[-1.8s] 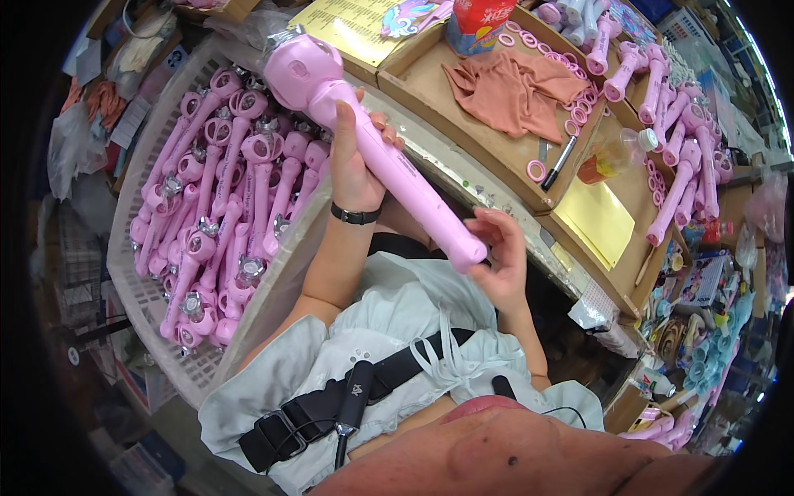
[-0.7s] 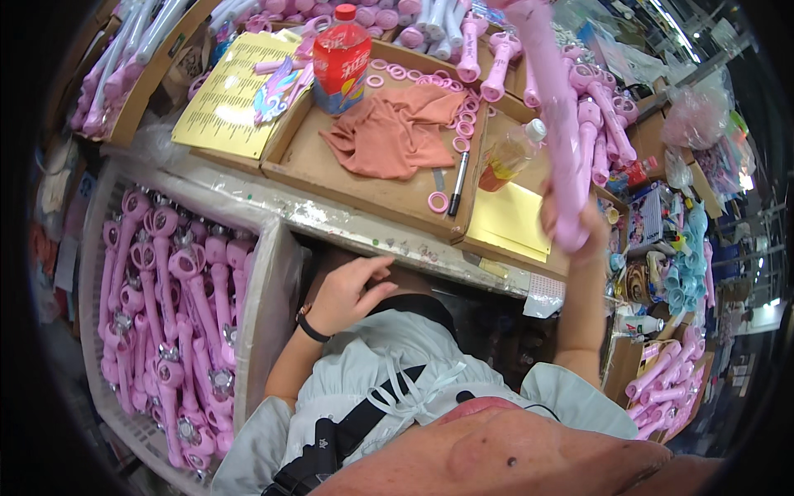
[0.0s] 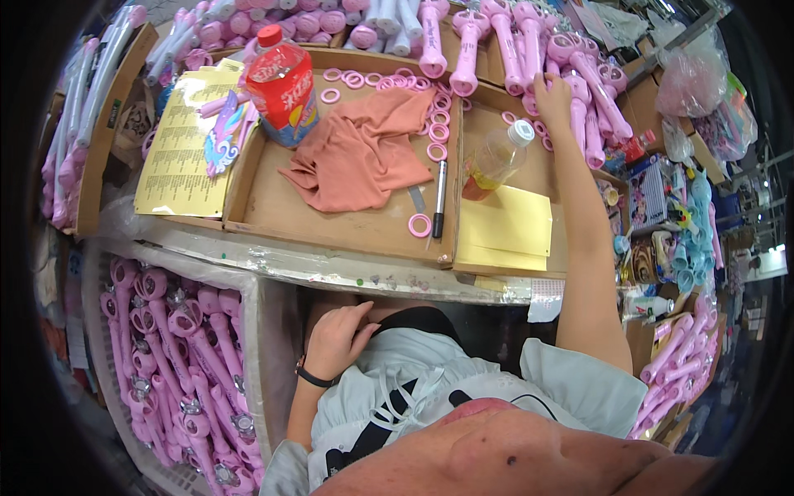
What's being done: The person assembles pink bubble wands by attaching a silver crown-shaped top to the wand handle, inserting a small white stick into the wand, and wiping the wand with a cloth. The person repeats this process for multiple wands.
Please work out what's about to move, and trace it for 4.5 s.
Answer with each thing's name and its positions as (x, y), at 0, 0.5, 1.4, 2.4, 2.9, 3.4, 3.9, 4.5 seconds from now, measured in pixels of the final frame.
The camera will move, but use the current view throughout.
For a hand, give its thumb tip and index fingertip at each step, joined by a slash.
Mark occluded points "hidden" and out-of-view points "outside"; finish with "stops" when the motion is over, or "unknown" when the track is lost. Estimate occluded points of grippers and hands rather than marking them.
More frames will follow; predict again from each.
pink bubble wand with silver crown: (532, 43) (550, 77) stops
clear bottle of amber drink with white cap: (496, 161) (511, 132) (524, 119) stops
yellow sticker sheet: (505, 228) (505, 228) (509, 223) (518, 234) (467, 284) (432, 342) (469, 362) (471, 336)
left hand: (374, 328)/(369, 305) (409, 342)/(412, 322) (412, 351)/(414, 332) (422, 222)/(434, 202) (429, 322)/(412, 280) (450, 351)/(454, 330) (397, 366)/(391, 356) (361, 352)/(388, 310)
right hand: (536, 77)/(544, 76) (497, 145)/(517, 108) (530, 210)/(523, 189) (610, 258)/(609, 237) (498, 320)/(511, 283) (488, 354)/(508, 318) (527, 333)/(529, 327) (519, 345)/(515, 327)

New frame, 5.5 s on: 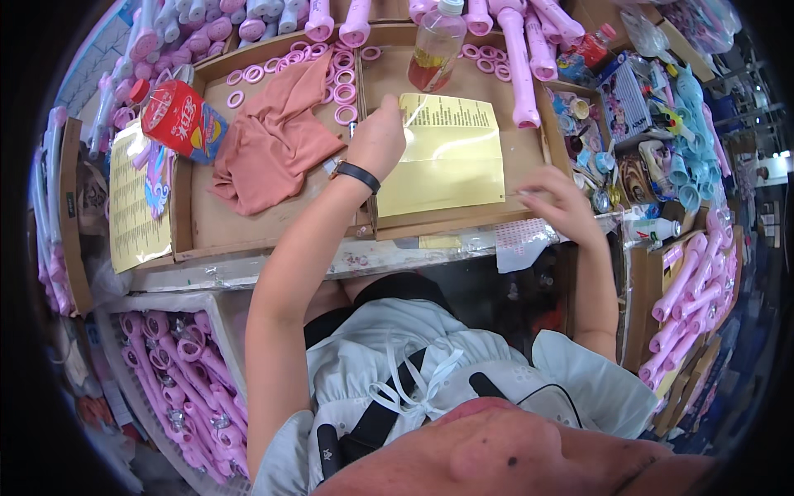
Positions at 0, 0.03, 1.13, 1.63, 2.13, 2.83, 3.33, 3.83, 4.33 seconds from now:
pink bubble wand with silver crown: hidden hidden hidden hidden (247, 449) (156, 452) (237, 276) (278, 269) (248, 229)
clear bottle of amber drink with white cap: (437, 47) (437, 47) (498, 74) (496, 87) (490, 93) stops
yellow sticker sheet: (443, 155) (444, 156) (455, 156) (417, 195) stops
salmon-orange cloth: (273, 139) (273, 139) (273, 139) (273, 139) (273, 139) (258, 141) (269, 177) (240, 221) (271, 298)
left hand: (399, 114)/(391, 112) (401, 115)/(396, 105) (434, 202)/(439, 148) (330, 346)/(321, 327) (256, 467)/(249, 466) (215, 469)/(207, 468) (281, 326)/(263, 297) (329, 332)/(312, 297) (244, 334)/(263, 293)
right hand: (529, 204)/(527, 195) (517, 200)/(515, 191) (478, 72)/(528, 50) (494, 73)/(533, 63) (498, 69)/(523, 48) (230, 164)/(239, 156) (244, 186)/(243, 184) (243, 212)/(240, 194) (265, 331)/(261, 313)

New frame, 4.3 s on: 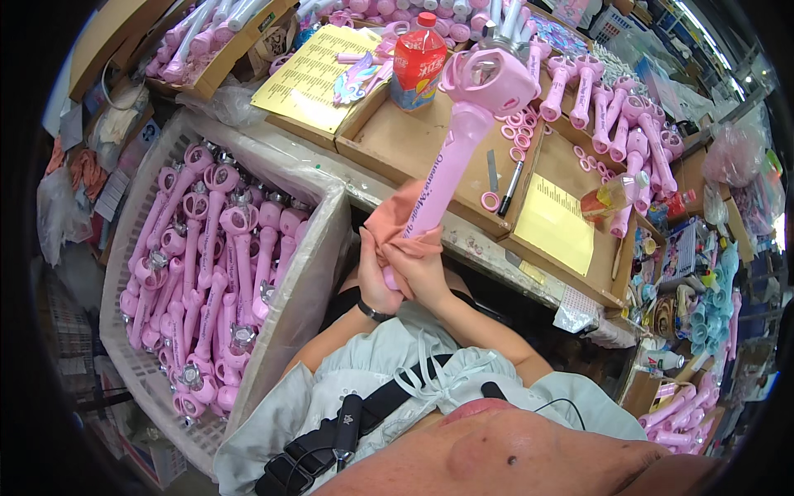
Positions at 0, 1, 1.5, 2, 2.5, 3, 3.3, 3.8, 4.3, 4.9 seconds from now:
pink bubble wand with silver crown: (450, 164) (309, 200) (401, 242) (400, 246) (414, 258) (415, 256) (413, 253) (418, 264) (416, 264) (422, 277)
salmon-orange cloth: (401, 227) (448, 251) (464, 161) (470, 179) (485, 187) (490, 208) (481, 250) (504, 230) (490, 254) (491, 209)
left hand: (364, 231)/(401, 217) (282, 185)/(321, 164) (419, 251)/(389, 220) (418, 258)/(391, 220) (432, 273)/(417, 223) (437, 272)/(436, 243) (435, 263)/(419, 223) (438, 271)/(425, 229) (433, 272)/(435, 240) (406, 268)/(451, 272)
right hand: (393, 240)/(401, 225) (479, 224)/(473, 215) (430, 173)/(429, 168) (431, 181)/(426, 175) (469, 196)/(453, 190) (494, 199)/(471, 198) (448, 240)/(432, 252) (493, 222)/(473, 206) (481, 256)/(445, 222) (500, 211)/(472, 198)

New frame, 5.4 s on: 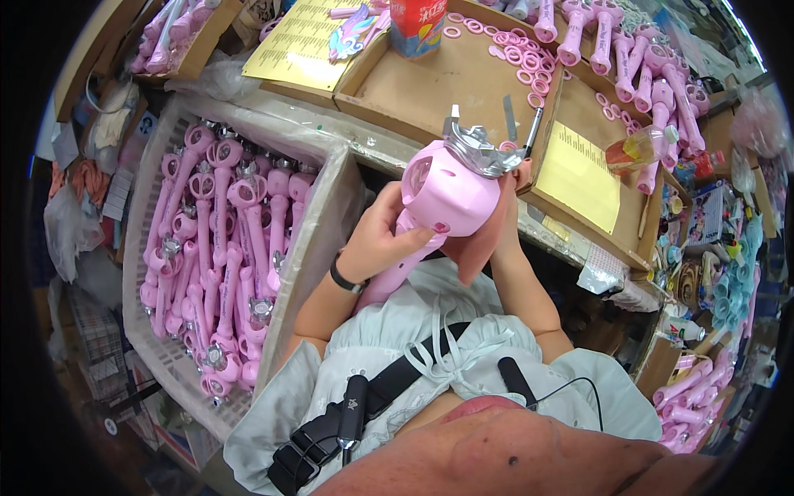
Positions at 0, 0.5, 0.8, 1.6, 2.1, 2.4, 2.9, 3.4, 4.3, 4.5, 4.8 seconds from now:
pink bubble wand with silver crown: (419, 233) (378, 219) (374, 218) (348, 163) (343, 168) (343, 171) (351, 176) (393, 171) (424, 154) (427, 157) (417, 166)
salmon-orange cloth: (486, 229) (466, 199) (548, 109) (461, 106) stops
left hand: (434, 237)/(431, 194) (342, 176)/(412, 207) (337, 176)/(405, 209) (261, 140)/(321, 109) (241, 162)/(307, 103) (240, 167)/(305, 106) (255, 162)/(315, 109) (371, 157)/(374, 134) (438, 185)/(441, 149) (436, 179)/(444, 156) (355, 135)/(422, 107)
right hand: (466, 180)/(472, 154) (483, 155)/(464, 155) (580, 97)/(580, 73) (428, 266)/(445, 221) (452, 272)/(453, 225) (453, 274)/(451, 228) (475, 231)/(429, 248) (431, 257)/(431, 219) (429, 262)/(428, 235) (425, 262)/(426, 235) (422, 266)/(425, 241)

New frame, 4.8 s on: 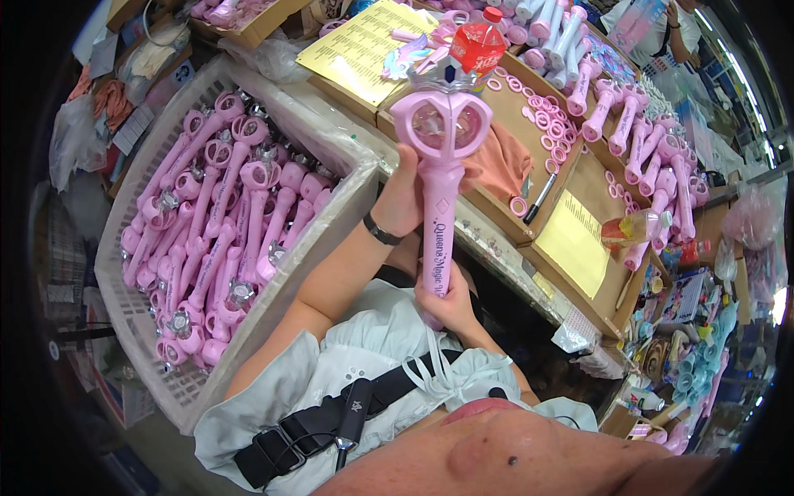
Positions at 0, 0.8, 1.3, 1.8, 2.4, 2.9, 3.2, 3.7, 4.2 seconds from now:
pink bubble wand with silver crown: (440, 198) (451, 197) (439, 212) (448, 203) (435, 209) (412, 203) (425, 217) (428, 218) (342, 197)
left hand: (403, 154)/(461, 147) (457, 207)/(438, 166) (426, 158)/(402, 128) (407, 146)/(406, 121) (421, 159)/(398, 128) (376, 159)/(381, 134) (410, 161)/(394, 139) (370, 168)/(399, 143) (280, 171)/(350, 135)
right hand: (417, 291)/(424, 269) (431, 275)/(451, 242) (428, 289)/(441, 253) (432, 290)/(434, 254) (430, 279)/(448, 247) (421, 284)/(438, 246) (429, 292)/(443, 254) (427, 299)/(433, 261) (572, 252)/(565, 258)

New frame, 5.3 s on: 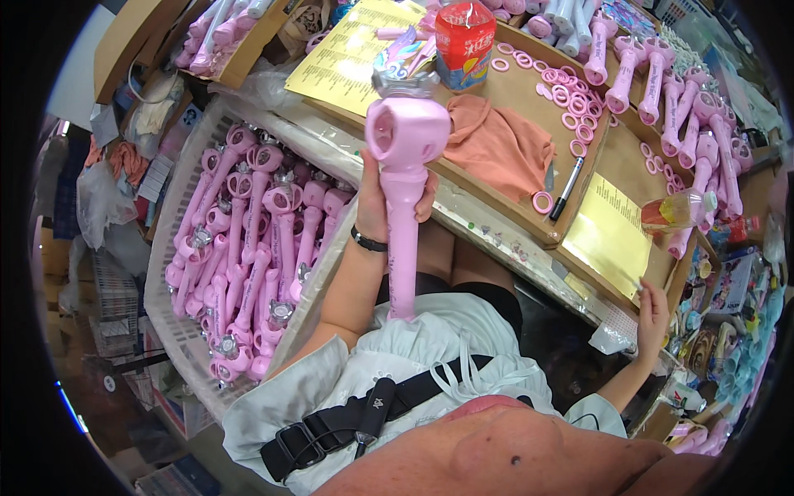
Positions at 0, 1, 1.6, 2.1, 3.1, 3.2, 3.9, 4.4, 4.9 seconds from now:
pink bubble wand with silver crown: (402, 198) (427, 245) (431, 248) (433, 251) (429, 253) (429, 253) (433, 258) stops
small thin white stick tool: hidden (497, 232) (494, 240) (486, 243) (481, 241) (481, 240) (476, 256) (481, 259) (473, 257)
left hand: (357, 151)/(430, 160) (412, 181)/(469, 218) (416, 183)/(471, 231) (425, 189)/(474, 229) (420, 207)/(464, 211) (420, 204)/(464, 211) (434, 208)/(469, 207) (451, 219)/(471, 205) (437, 219)/(464, 204)
right hand: (643, 292)/(641, 282) (505, 243)/(493, 237) (504, 253)/(502, 238) (494, 250)/(488, 246) (489, 253)/(489, 247) (489, 252)/(492, 242) (484, 267)/(486, 256) (487, 273)/(490, 262) (476, 272)/(479, 261)

